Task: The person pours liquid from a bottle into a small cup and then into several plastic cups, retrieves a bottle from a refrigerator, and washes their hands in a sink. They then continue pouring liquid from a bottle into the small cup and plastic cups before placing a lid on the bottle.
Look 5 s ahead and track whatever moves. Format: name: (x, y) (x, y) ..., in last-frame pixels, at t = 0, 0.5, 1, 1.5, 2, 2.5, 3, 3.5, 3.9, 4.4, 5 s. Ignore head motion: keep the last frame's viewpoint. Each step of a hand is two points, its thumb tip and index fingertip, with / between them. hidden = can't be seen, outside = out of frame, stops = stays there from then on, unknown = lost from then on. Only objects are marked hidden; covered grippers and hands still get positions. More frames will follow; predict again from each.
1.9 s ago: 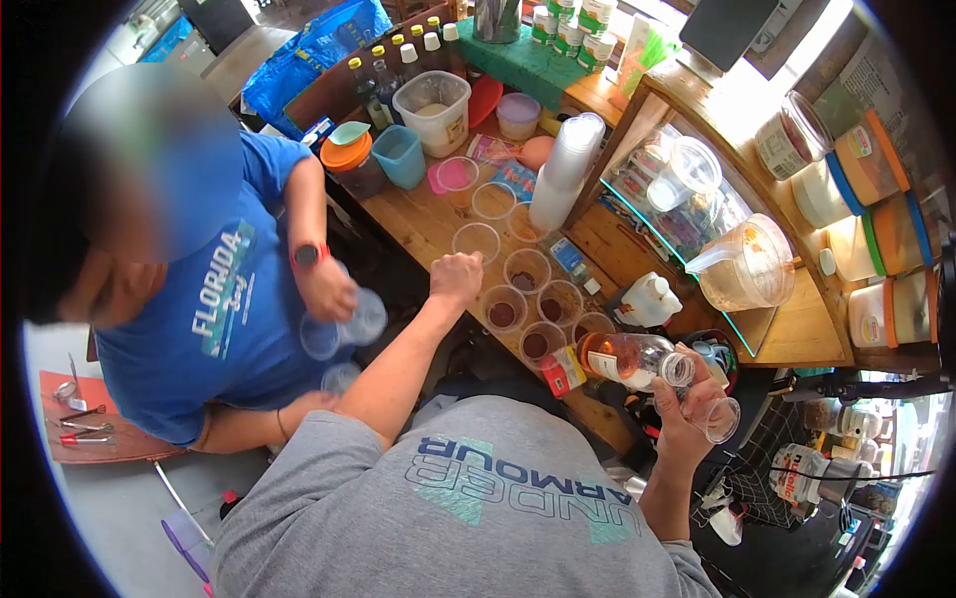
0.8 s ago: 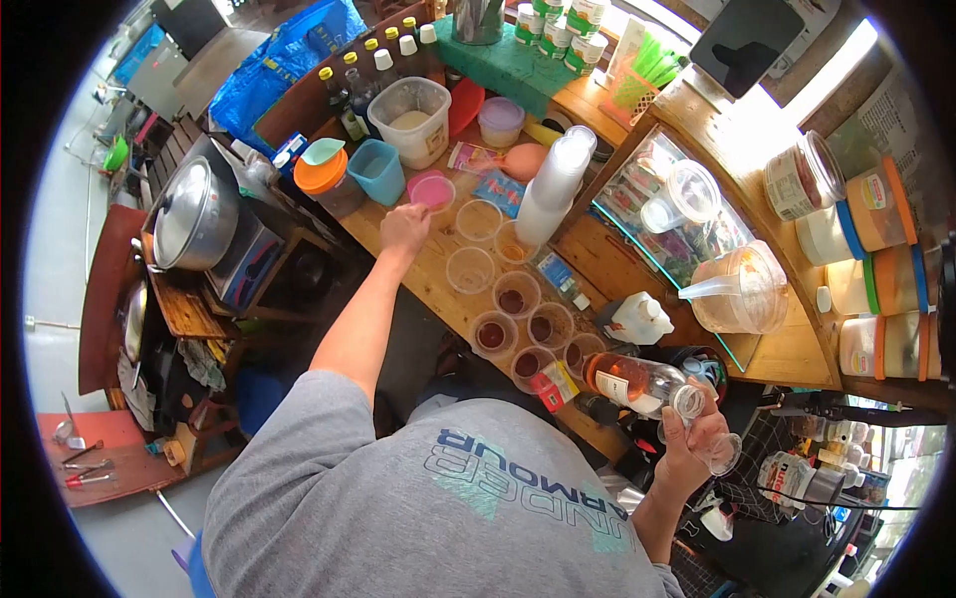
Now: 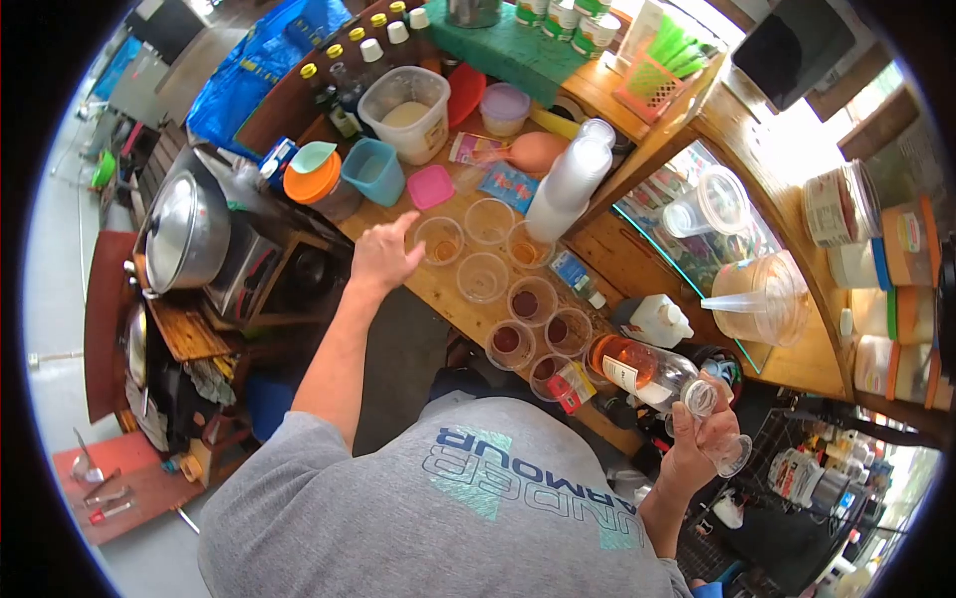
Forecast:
clear bottle of amber syrup: (647, 372) (633, 408) (593, 452) (502, 517) (382, 422) (301, 211) (305, 144) (306, 139) stops
small clear measuring cup: (727, 453) (688, 511) (628, 558) (532, 596) (418, 483) (377, 259) (386, 194) (395, 186) stops
clear plastic cup: (472, 160) (494, 153) (450, 176) (452, 190) stops
left hand: (422, 239)/(419, 208) (493, 153)/(492, 145) (438, 191)/(430, 189) (420, 206)/(427, 190) (390, 438)/(411, 391) (295, 231)/(324, 169) (313, 168)/(350, 126) (322, 158)/(358, 117) stops
right hand: (672, 402)/(698, 426) (651, 442)/(665, 476) (607, 490)/(614, 523) (511, 538)/(519, 568) (371, 441)/(388, 457) (363, 254)/(373, 233) (371, 202)/(377, 181) (380, 197)/(383, 181) (386, 201)/(389, 184) (384, 198)/(387, 174) (383, 198)/(391, 171)

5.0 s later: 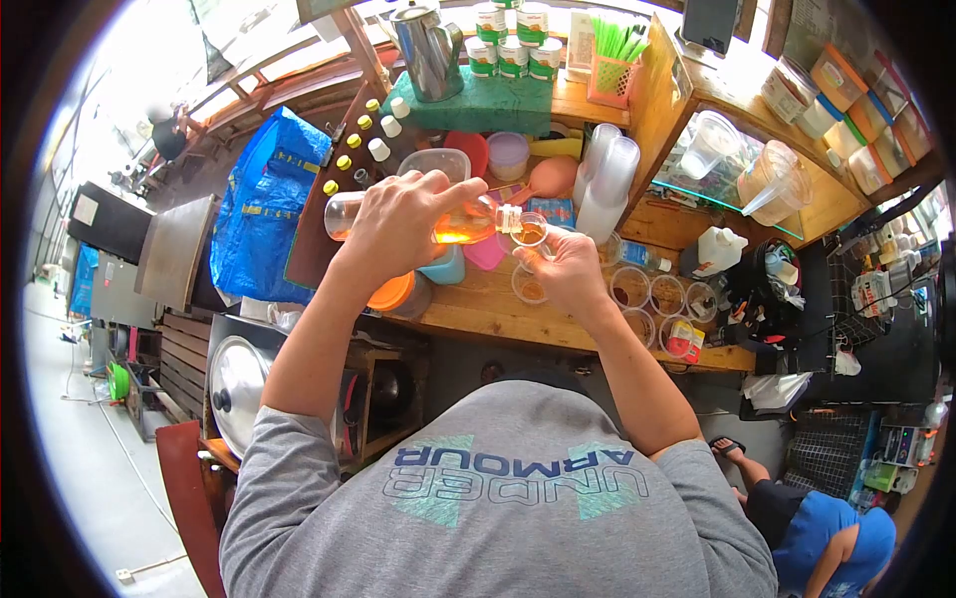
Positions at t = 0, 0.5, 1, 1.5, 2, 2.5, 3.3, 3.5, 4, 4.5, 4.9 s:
clear bottle of amber syrup: (423, 218) (422, 221) (435, 237) (442, 250) (429, 294) (422, 300) (479, 238) (489, 231) (511, 220) (512, 215) (508, 213)
small clear measuring cup: (529, 232) (525, 231) (520, 234) (547, 227) (544, 232) (522, 219) (572, 226) (581, 233) (594, 237) (593, 233) (589, 230)
left hand: (448, 232)/(478, 182) (449, 234)/(476, 184) (446, 249)/(468, 195) (456, 268)/(449, 217) (442, 311)/(435, 262) (430, 319)/(424, 270) (485, 254)/(499, 197) (506, 248)/(529, 196) (524, 237)/(561, 192) (520, 233)/(562, 189) (516, 234)/(558, 187)
right hand: (519, 246)/(512, 223) (515, 246)/(507, 227) (504, 248)/(500, 231) (530, 239)/(530, 225) (554, 239)/(557, 233) (539, 212)/(540, 210) (557, 240)/(563, 220) (566, 252)/(572, 233) (584, 255)/(588, 234) (583, 252)/(584, 229) (578, 250)/(580, 228)

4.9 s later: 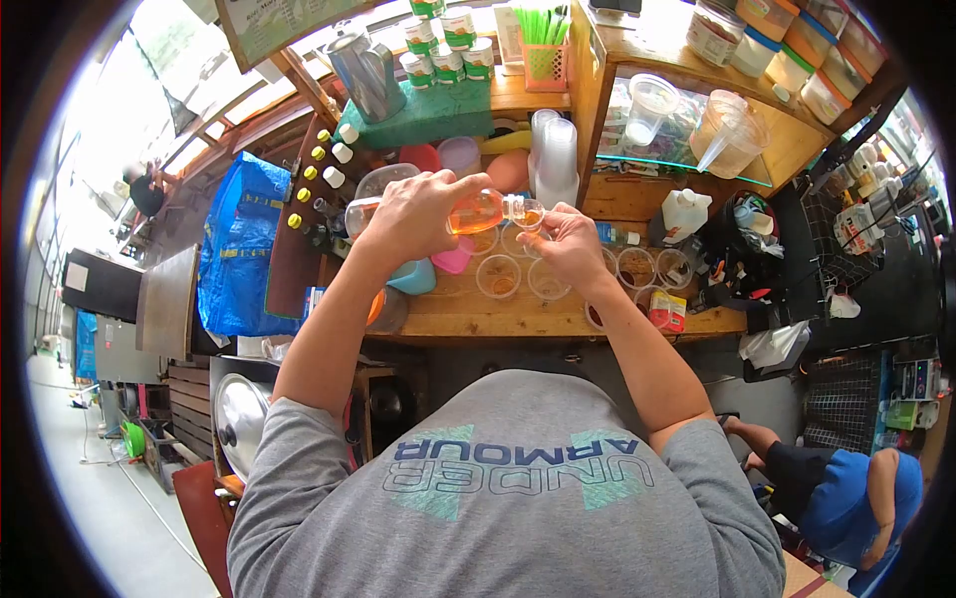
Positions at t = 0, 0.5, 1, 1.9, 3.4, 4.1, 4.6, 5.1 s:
clear bottle of amber syrup: (441, 214) (437, 212) (430, 217) (411, 238) (402, 296) (428, 283) (467, 260) (493, 264)
small clear measuring cup: (529, 215) (525, 214) (518, 217) (489, 230) (520, 223) (528, 229) (551, 270) (573, 272)
left hand: (452, 233)/(484, 180) (447, 232)/(480, 177) (446, 229)/(473, 183) (416, 254)/(441, 202) (409, 316)/(401, 265) (430, 305)/(428, 253) (481, 281)/(507, 227) (503, 286)/(539, 233)
right hand: (521, 237)/(521, 215) (518, 235)/(516, 214) (510, 238)/(510, 217) (477, 248)/(478, 227) (536, 217)/(539, 212) (527, 231)/(529, 219) (545, 287)/(553, 266) (569, 294)/(574, 269)

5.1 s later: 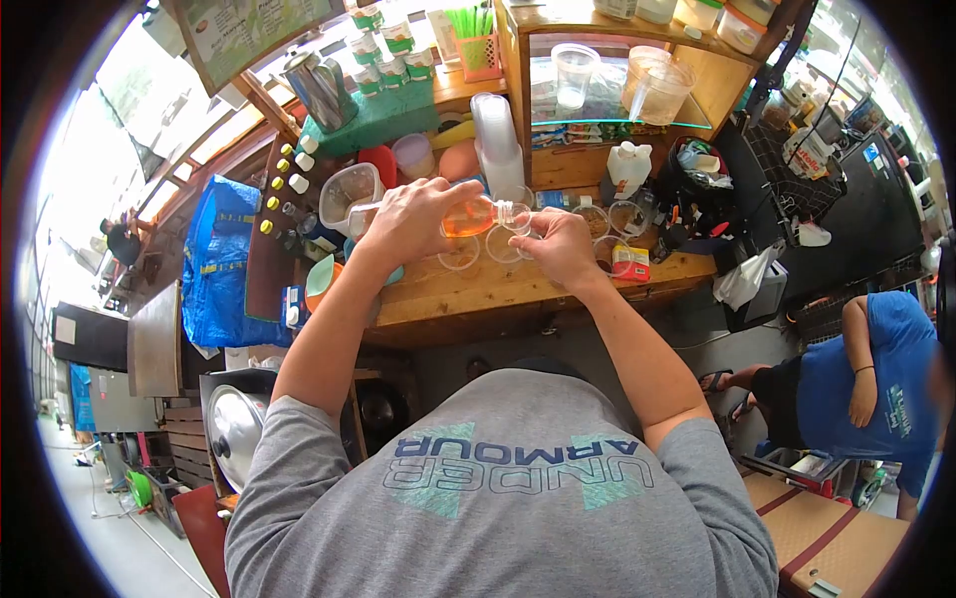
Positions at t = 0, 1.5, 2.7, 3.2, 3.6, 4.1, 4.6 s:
clear bottle of amber syrup: (439, 218) (431, 211) (407, 222) (419, 243) (400, 269) stops
small clear measuring cup: (517, 218) (508, 214) (484, 222) (465, 236) (511, 246) (521, 247) (521, 240)
left hand: (452, 238)/(476, 184) (436, 225)/(467, 177) (419, 236)/(444, 185) (420, 263)/(423, 214) (419, 277)/(397, 238) (423, 271)/(403, 249) (421, 276)/(393, 245)
right hand: (516, 239)/(518, 217) (504, 234)/(505, 214) (478, 242)/(480, 221) (456, 252)/(458, 234) (500, 264)/(505, 247) (519, 264)/(527, 251) (521, 255)/(530, 240)

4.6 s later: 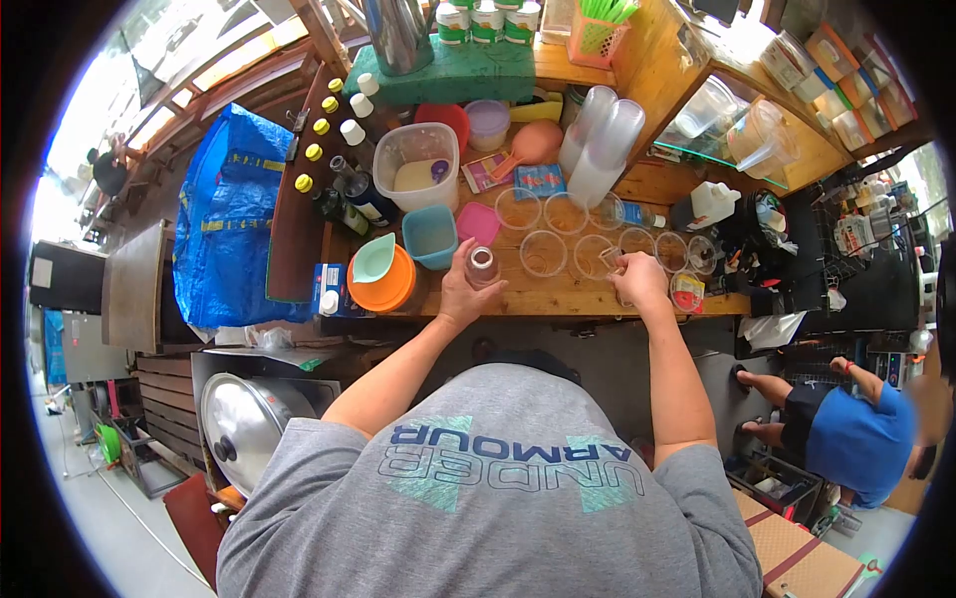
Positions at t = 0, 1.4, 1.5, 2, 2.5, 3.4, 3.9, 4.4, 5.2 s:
small clear measuring cup: (612, 259) (605, 254) (610, 253) (748, 176) (755, 29) hidden hidden hidden hidden
white bottle cap: (808, 115) (808, 115) (808, 115) (808, 115) (808, 115) (794, 122) (783, 128) (479, 253) (479, 260)
left hand: (504, 279)/(474, 236) (488, 318)/(468, 295) (499, 325)/(483, 307) (677, 222)/(671, 205) (706, 267)/(699, 253) (619, 344)/(609, 332) (519, 351)/(510, 342) (479, 256)/(466, 228) (487, 271)/(471, 261)
right hand: (611, 276)/(619, 260) (616, 258)/(615, 253) (623, 258)/(623, 249) (740, 172)/(744, 157) (745, 32)/(757, 30) (812, 109)/(815, 116) (760, 153)/(767, 154) (481, 262)/(483, 239) (472, 267)/(476, 248)

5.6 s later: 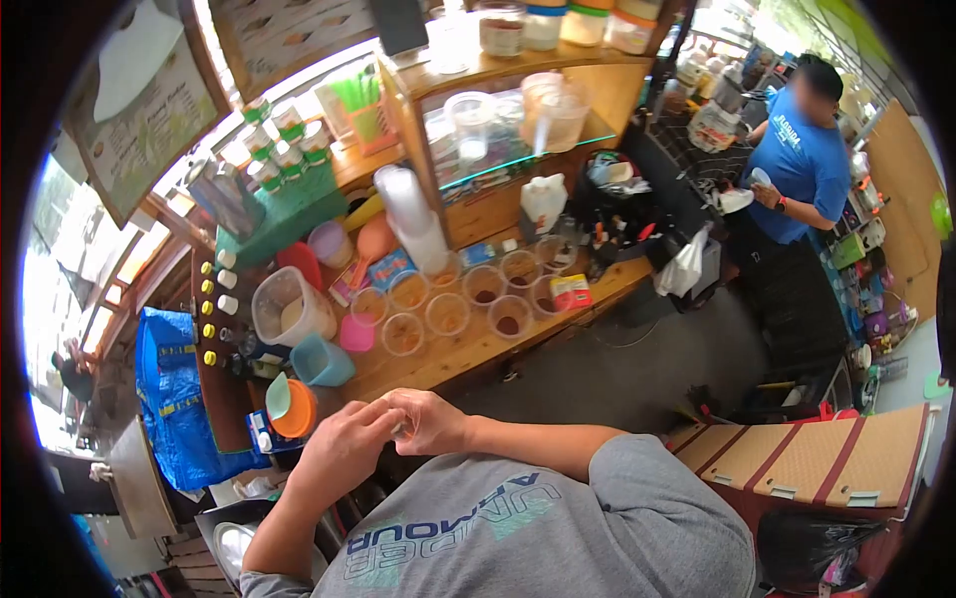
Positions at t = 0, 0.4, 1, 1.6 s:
clear bottle of amber syrup: (403, 429) (608, 409) (722, 343) (781, 239)
white bottle cap: (469, 395) (664, 417) (774, 324) (812, 212)
left hand: (394, 437)/(397, 408) (660, 432)/(662, 410) (772, 342)/(774, 325) (805, 242)/(808, 201)
right hand: (399, 437)/(381, 410) (640, 424)/(638, 399) (763, 354)/(755, 328) (814, 232)/(806, 211)

